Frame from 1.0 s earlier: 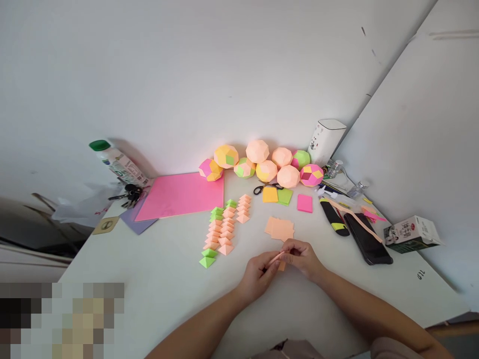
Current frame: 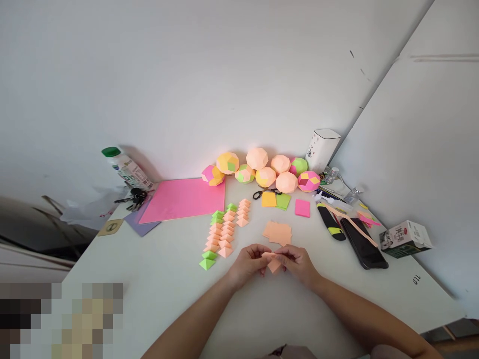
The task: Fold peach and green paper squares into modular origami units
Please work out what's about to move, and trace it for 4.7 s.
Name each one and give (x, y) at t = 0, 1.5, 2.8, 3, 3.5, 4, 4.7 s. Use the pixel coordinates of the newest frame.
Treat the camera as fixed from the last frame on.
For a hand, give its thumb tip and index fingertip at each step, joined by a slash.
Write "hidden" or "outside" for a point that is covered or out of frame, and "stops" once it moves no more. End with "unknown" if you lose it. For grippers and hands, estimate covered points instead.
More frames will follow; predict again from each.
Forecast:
left hand: (272, 256)/(271, 256) (270, 256)/(266, 250) (271, 258)/(268, 259) (271, 259)/(267, 264) (270, 263)/(267, 267) (270, 258)/(265, 262) (267, 251)/(261, 249)
right hand: (277, 254)/(275, 257) (276, 259)/(269, 264) (277, 260)/(278, 267) (276, 261)/(277, 268) (277, 266)/(279, 267) (275, 263)/(277, 263) (278, 255)/(278, 257)

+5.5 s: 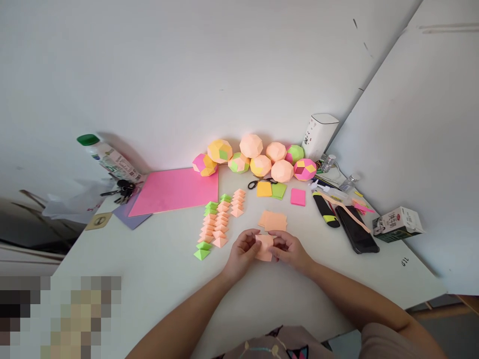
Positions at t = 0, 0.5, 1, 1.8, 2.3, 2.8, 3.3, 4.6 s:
left hand: (260, 241)/(259, 234) (265, 247)/(265, 240) (266, 249)/(269, 237) (266, 248)/(272, 249) (267, 249)/(265, 261) (268, 249)/(267, 260) (269, 250)/(260, 262) (267, 247)/(270, 252)
right hand: (270, 249)/(268, 236) (270, 249)/(277, 254) (272, 247)/(275, 256) (273, 246)/(272, 241) (272, 247)/(274, 249) (273, 245)/(273, 248) (274, 244)/(276, 247) (272, 248)/(271, 250)

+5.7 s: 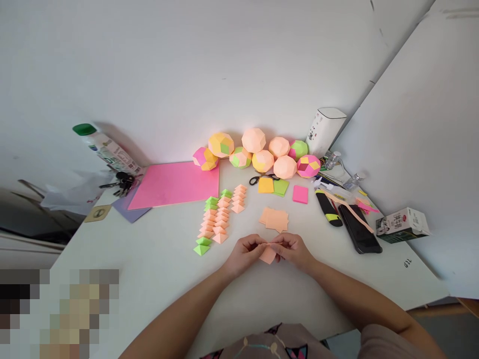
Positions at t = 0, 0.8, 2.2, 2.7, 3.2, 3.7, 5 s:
right hand: (271, 246)/(272, 249) (273, 244)/(269, 246) (271, 246)/(267, 248) (270, 248)/(268, 250) (271, 246)/(268, 246) (271, 245)/(268, 244) (271, 247)/(266, 239)

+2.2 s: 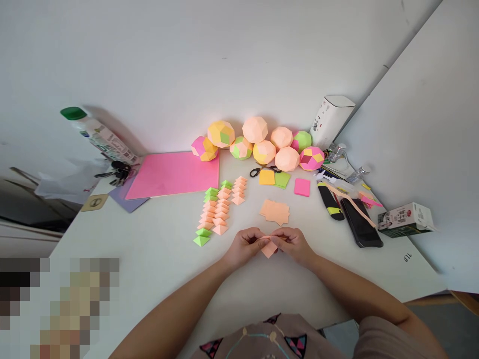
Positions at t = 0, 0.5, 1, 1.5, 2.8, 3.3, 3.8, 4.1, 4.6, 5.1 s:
left hand: (270, 239)/(267, 245) (268, 237)/(266, 245) (268, 236)/(267, 245) (264, 232)/(264, 244) (264, 231)/(262, 237) (269, 236)/(266, 241) (263, 234)/(259, 238) (268, 239)/(263, 243) (268, 239)/(264, 245) (265, 233)/(263, 240)
right hand: (272, 238)/(268, 241) (271, 241)/(268, 242) (272, 239)/(268, 239) (272, 238)/(269, 237) (272, 239)/(267, 232) (273, 238)/(270, 241) (280, 230)/(280, 237) (272, 239)/(271, 242) (272, 242)/(274, 243) (279, 231)/(280, 232)

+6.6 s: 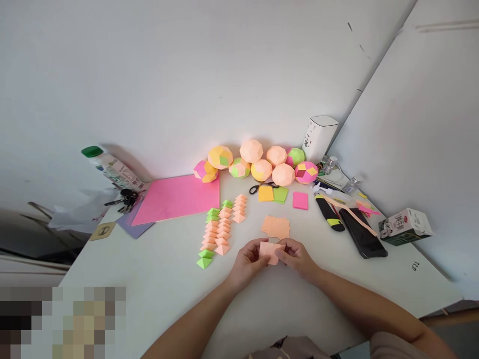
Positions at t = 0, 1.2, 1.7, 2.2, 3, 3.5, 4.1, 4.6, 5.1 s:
left hand: (271, 255)/(268, 241) (269, 256)/(271, 241) (272, 257)/(274, 246) (274, 258)/(277, 266) (272, 257)/(275, 260) (272, 255)/(273, 257) (270, 253)/(272, 258) (270, 253)/(270, 260) (271, 255)/(270, 262)

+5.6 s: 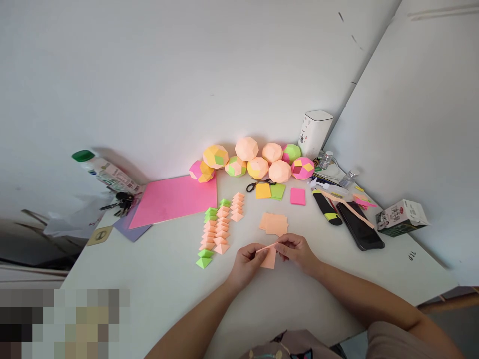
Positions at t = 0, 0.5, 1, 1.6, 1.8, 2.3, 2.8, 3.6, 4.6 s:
peach paper square: (268, 255) (268, 255) (269, 257) (270, 260) (270, 260) (270, 258) (269, 256) (272, 262) (272, 265)
left hand: (267, 249)/(270, 255) (268, 250)/(269, 256) (268, 250)/(270, 257) (269, 251)/(269, 258) (268, 250)/(269, 258) (267, 249)/(269, 259) (260, 245)/(265, 257) (269, 255)/(266, 259) (270, 262)/(268, 262)
right hand: (276, 245)/(276, 248) (276, 245)/(278, 246) (279, 245)/(276, 245) (273, 251)/(272, 254) (273, 250)/(273, 254) (274, 250)/(274, 254) (275, 248)/(275, 252) (273, 254)/(273, 258) (277, 261)/(280, 262)

